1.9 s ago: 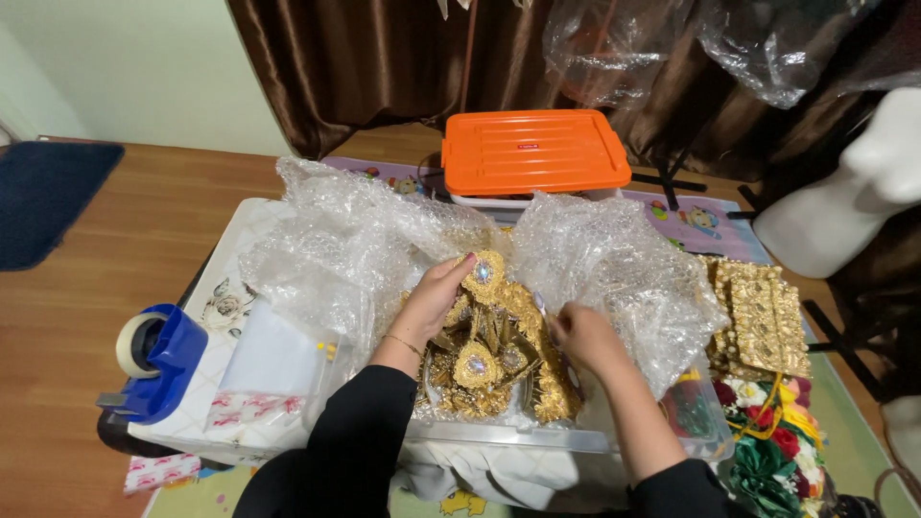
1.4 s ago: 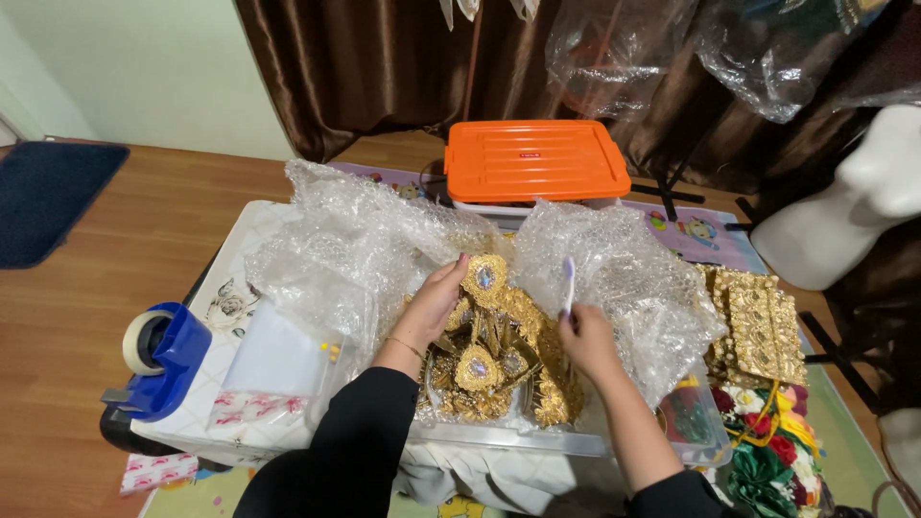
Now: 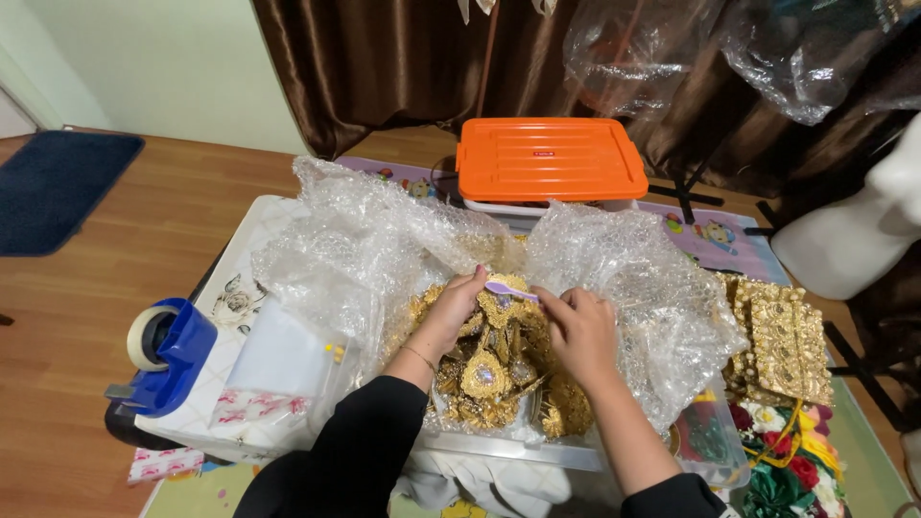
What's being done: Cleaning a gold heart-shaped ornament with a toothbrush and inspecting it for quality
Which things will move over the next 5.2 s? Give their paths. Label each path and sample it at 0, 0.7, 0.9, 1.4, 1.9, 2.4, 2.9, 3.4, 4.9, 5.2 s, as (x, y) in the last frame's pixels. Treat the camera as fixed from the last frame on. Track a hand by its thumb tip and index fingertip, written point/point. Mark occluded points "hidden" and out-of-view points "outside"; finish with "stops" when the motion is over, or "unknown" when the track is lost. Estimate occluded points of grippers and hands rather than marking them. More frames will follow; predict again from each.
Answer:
purple and white toothbrush: (527, 295) (543, 284) (534, 285) (532, 298) (527, 299) (526, 299) (520, 315) (525, 311) (551, 290) (536, 300)
left hand: (482, 264)/(490, 272) (474, 262)/(481, 271) (484, 266)/(489, 272) (484, 269)/(490, 270) (487, 275)/(491, 274) (483, 275)/(485, 271) (489, 267)/(480, 265) (490, 271)/(488, 269) (494, 277)/(489, 271) (499, 284)/(499, 276)
right hand: (557, 307)/(543, 290) (553, 302)/(561, 299) (546, 304)/(556, 302) (547, 309)/(554, 311) (544, 313)/(552, 313) (546, 315)/(555, 316) (541, 320)/(548, 318) (543, 324)/(552, 323) (562, 315)/(565, 313) (561, 314)/(563, 313)

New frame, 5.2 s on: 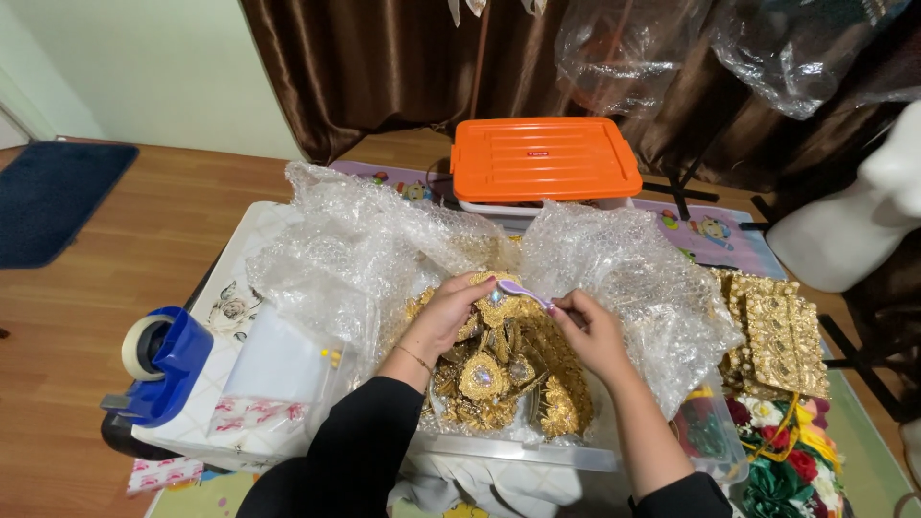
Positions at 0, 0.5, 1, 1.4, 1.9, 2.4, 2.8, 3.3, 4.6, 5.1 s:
gold heart-shaped jeweled ornament: (498, 299) (508, 312) (509, 318) (509, 316) (506, 310) (500, 304) stops
purple and white toothbrush: (534, 296) (532, 297) (528, 300) (526, 305) (530, 298) (531, 292) (550, 289) (554, 297) (535, 315) (547, 304)
left hand: (496, 281)/(496, 273) (513, 298)/(510, 286) (514, 308)/(507, 303) (515, 306)/(507, 302) (508, 303)/(503, 291) (503, 293)/(498, 281) (497, 288)/(492, 279) (491, 286)/(489, 277) (487, 287)/(483, 283) (495, 287)/(494, 281)

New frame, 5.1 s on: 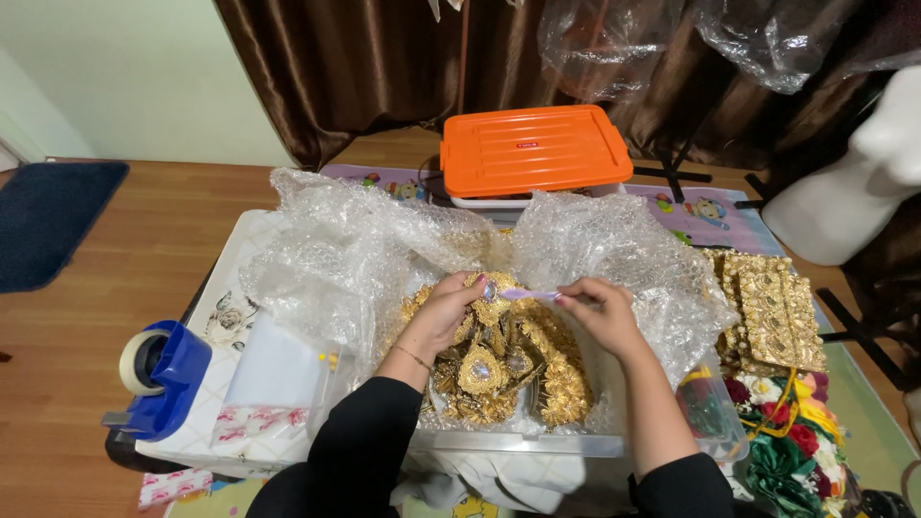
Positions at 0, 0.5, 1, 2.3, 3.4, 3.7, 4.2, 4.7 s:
purple and white toothbrush: (540, 295) (539, 291) (530, 292) (537, 300) (522, 304) (519, 319) stops
right hand: (556, 309)/(559, 303) (554, 305)/(558, 299) (554, 300)/(556, 296) (552, 315)/(557, 307) (541, 314)/(547, 312) stops

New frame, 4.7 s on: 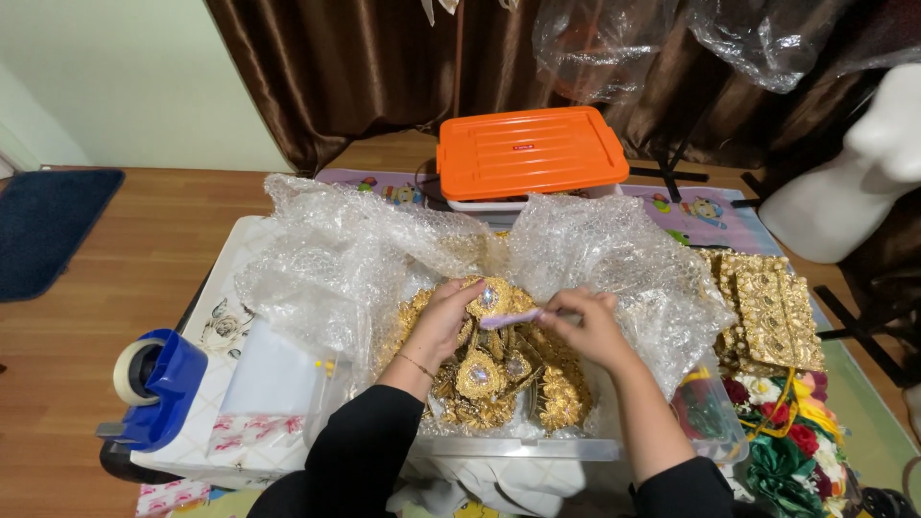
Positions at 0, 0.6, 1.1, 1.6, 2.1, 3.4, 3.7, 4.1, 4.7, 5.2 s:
gold heart-shaped jeweled ornament: (488, 299) (488, 299) (488, 300) (490, 302) (499, 307) (513, 308) (510, 300) (494, 286) (492, 289) (501, 296)
purple and white toothbrush: (521, 318) (523, 318) (531, 311) (540, 292) (534, 288) (556, 267) (554, 265) (508, 301) (502, 303) (543, 268)
left hand: (483, 282)/(479, 283) (485, 280)/(483, 280) (487, 278)/(482, 278) (489, 283)/(485, 283) (495, 290)/(494, 284) (500, 286)/(501, 297) (493, 276)/(489, 283) (467, 266)/(482, 277) (466, 273)/(481, 279) (498, 287)/(484, 286)
right hand: (543, 322)/(549, 319) (546, 317)/(550, 311) (553, 312)/(555, 303) (560, 304)/(563, 297) (555, 304)/(558, 300) (536, 296)/(538, 303) (545, 294)/(545, 293) (547, 330)/(528, 306) (540, 335)/(523, 309) (562, 285)/(558, 273)

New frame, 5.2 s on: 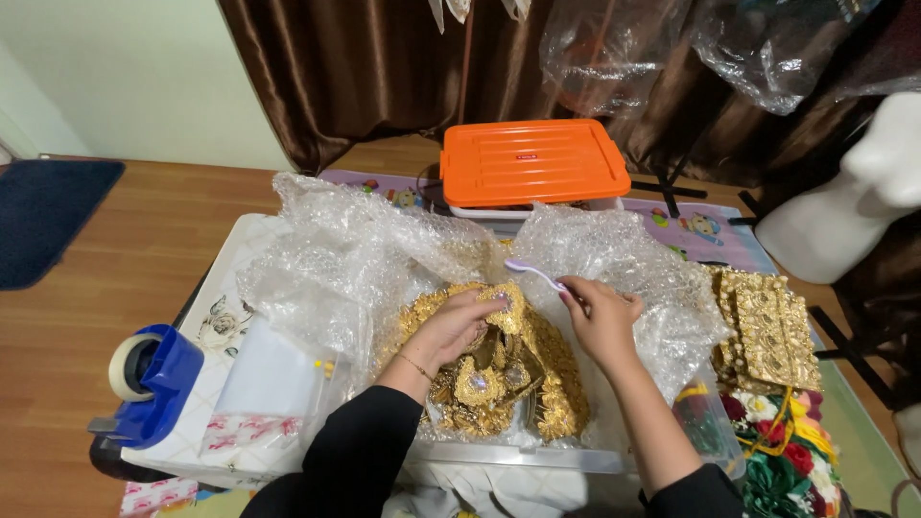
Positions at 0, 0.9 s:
gold heart-shaped jeweled ornament: (502, 305) (511, 325)
purple and white toothbrush: (544, 278) (538, 303)
left hand: (500, 295)/(485, 294) (512, 344)/(510, 317)
right hand: (562, 296)/(559, 283) (554, 305)/(551, 304)

